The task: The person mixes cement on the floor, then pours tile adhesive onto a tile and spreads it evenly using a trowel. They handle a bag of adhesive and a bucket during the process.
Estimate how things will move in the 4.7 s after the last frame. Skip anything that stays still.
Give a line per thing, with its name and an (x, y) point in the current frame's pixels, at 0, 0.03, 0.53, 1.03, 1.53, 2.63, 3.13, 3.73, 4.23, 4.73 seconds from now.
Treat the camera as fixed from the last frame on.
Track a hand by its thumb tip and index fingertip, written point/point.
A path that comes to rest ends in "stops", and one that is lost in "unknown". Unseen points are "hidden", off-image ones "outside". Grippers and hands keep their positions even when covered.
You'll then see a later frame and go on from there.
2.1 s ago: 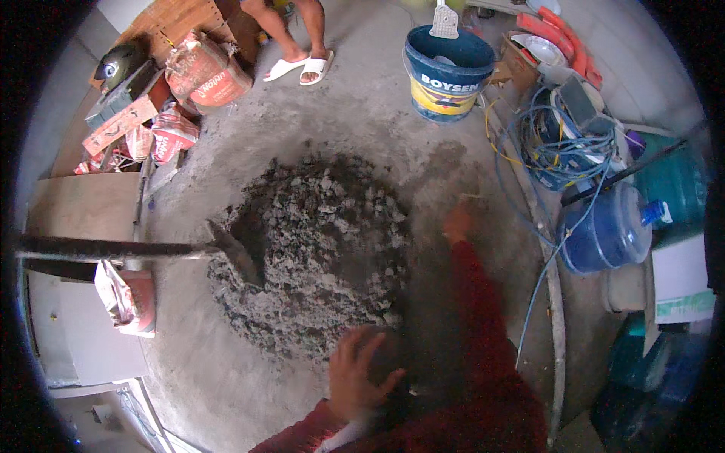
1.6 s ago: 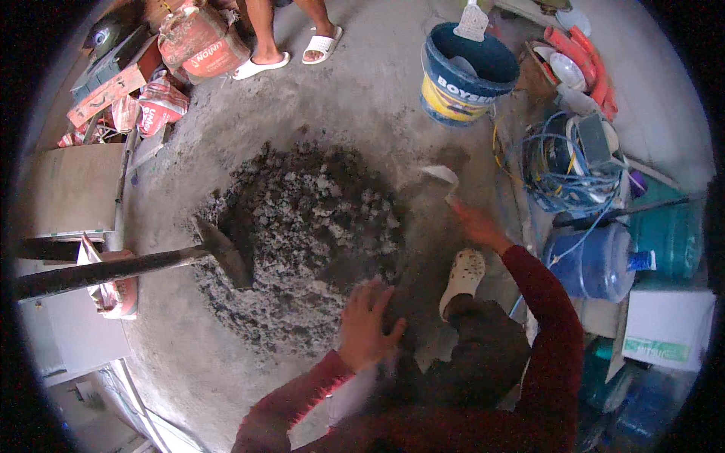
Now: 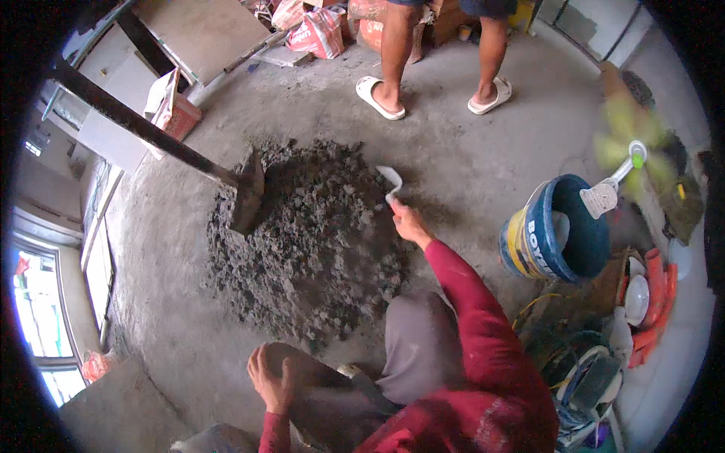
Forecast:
metal trowel with orange handle: (393, 181) (395, 183) (442, 185) (427, 142) (398, 101) (364, 113) (386, 125) (459, 137) (373, 129) (302, 92)
left hand: (287, 363)/(265, 346) (289, 358)/(269, 341) (307, 323)/(293, 306) (286, 348)/(268, 343) (308, 358)/(275, 361) (333, 388)/(304, 392) (314, 336)/(290, 330) (314, 320)/(298, 312) (310, 327)/(292, 326) (321, 319)/(295, 323)
right hand: (402, 210)/(399, 194) (407, 213)/(404, 196) (446, 233)/(447, 215) (423, 183)/(424, 160) (406, 131)/(404, 119) (377, 139)/(368, 125) (395, 154)/(390, 135) (458, 175)/(458, 158) (386, 156)/(381, 143) (319, 111)/(311, 101)

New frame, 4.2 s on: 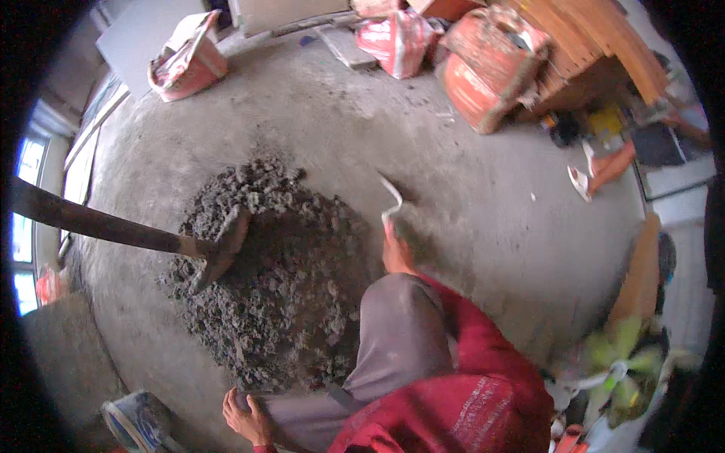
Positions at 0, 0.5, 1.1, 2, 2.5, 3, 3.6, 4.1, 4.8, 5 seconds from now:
metal trowel with orange handle: (395, 199) (342, 109) (267, 123) (368, 157) (445, 179) (549, 312) (513, 263) (517, 314) (500, 297) (510, 306)
left hand: (249, 399)/(233, 391) (260, 413)/(237, 409) (292, 444)/outside (238, 398)/(223, 393) (264, 427)/(251, 425) outside outside outside/(426, 444) (520, 443)/(480, 421) (520, 452)/(484, 430)
right hand: (393, 238)/(396, 220) (349, 144)/(346, 127) (298, 146)/(288, 135) (371, 199)/(369, 178) (436, 250)/(447, 219) (523, 352)/(517, 342) (498, 309)/(494, 283) (501, 346)/(493, 329) (503, 345)/(491, 325) (511, 354)/(498, 330)

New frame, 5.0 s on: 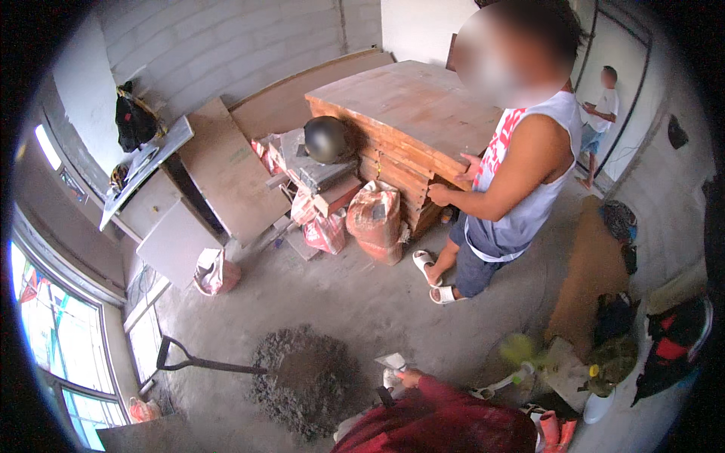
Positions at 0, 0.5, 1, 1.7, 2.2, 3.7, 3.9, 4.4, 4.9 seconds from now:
metal trowel with orange handle: (394, 362) (406, 368) (379, 381) (354, 422) (364, 428) outside (323, 447) (302, 443) (285, 435)
left hand: (360, 399)/(356, 397) (352, 425)/(349, 421) outside/(273, 448) outside outside outside outside unknown
right hand: (399, 381)/(396, 373) (411, 387)/(407, 380) (382, 404)/(381, 393) (366, 445)/(359, 432) (374, 451)/(365, 437) outside outside outside/(324, 451) (287, 452)/(296, 445)

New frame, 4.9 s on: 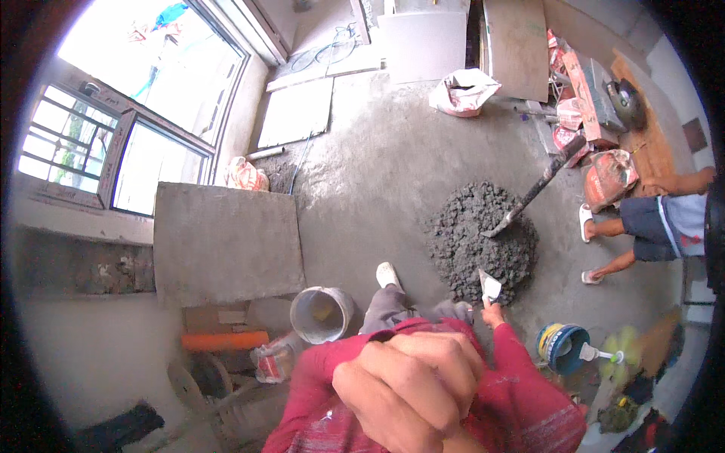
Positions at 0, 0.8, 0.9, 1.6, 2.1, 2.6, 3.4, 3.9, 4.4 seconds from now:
metal trowel with orange handle: (491, 289) (438, 218) (434, 203) (468, 132) (448, 161) (468, 134) (525, 112) (528, 97) (538, 80)
left hand: (422, 452)/(429, 439) (356, 85)/(362, 92) (354, 106)/(354, 114) (337, 105)/(336, 107) (372, 69)/(376, 63) (417, 71)/(413, 73) (426, 61)/(423, 62) (449, 67)/(446, 71) (434, 79)/(433, 82)
right hand: (480, 309)/(489, 305) (429, 224)/(434, 234) (424, 208)/(431, 217) (433, 135)/(444, 141) (411, 155)/(435, 159) (447, 131)/(455, 136) (494, 108)/(491, 113) (514, 97)/(521, 101) (525, 84)/(524, 86)

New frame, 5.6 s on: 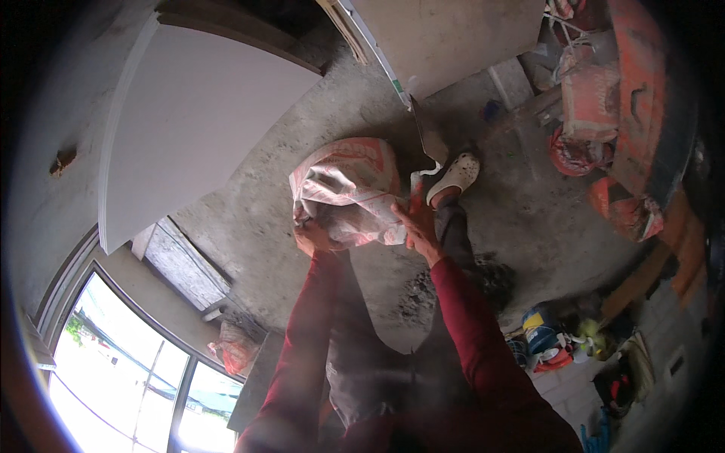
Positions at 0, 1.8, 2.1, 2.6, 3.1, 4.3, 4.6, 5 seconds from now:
metal trowel with orange handle: (432, 153) (444, 151) (453, 145) (532, 225) (579, 318) (582, 235) (553, 317) (450, 359)
open white and red cement sack: (349, 190) (342, 193) (353, 188) (431, 236) (560, 260) (583, 231) stops
left hand: (313, 217)/(304, 227) (300, 222)/(306, 234) (312, 230)/(309, 221) (354, 245)/(353, 239) (509, 242)/(523, 227) (557, 202)/(557, 187) (565, 170)/(554, 150) (544, 217)/(536, 188)
right hand: (394, 201)/(412, 182) (387, 200)/(388, 194) (399, 187)/(406, 187) (475, 237)/(477, 243) (573, 299)/(564, 301) (565, 236)/(567, 239) (551, 310)/(541, 306) (479, 323)/(466, 322)

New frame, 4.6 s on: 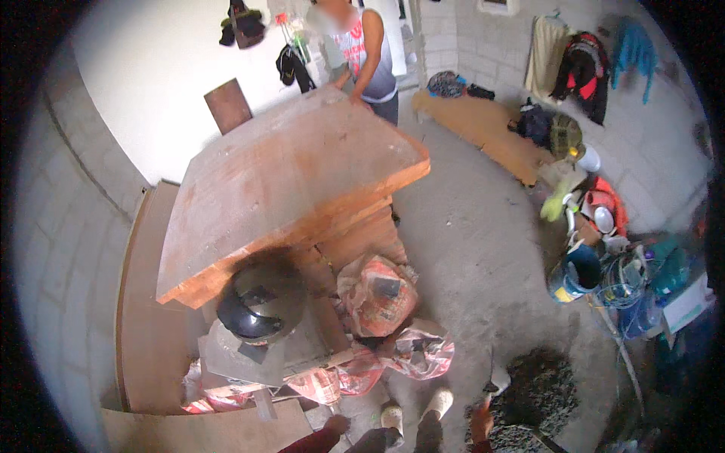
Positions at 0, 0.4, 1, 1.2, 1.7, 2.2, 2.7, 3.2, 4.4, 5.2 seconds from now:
metal trowel with orange handle: (497, 381) outside outside outside outside outside hidden outside (316, 290) (396, 368)
left hand: (350, 419)/(341, 422) (368, 451)/(358, 446) outside outside outside outside outside outside outside outside
right hand: (477, 402)/(478, 405) outside outside outside outside outside outside outside (339, 349)/(348, 344) (396, 402)/(404, 405)

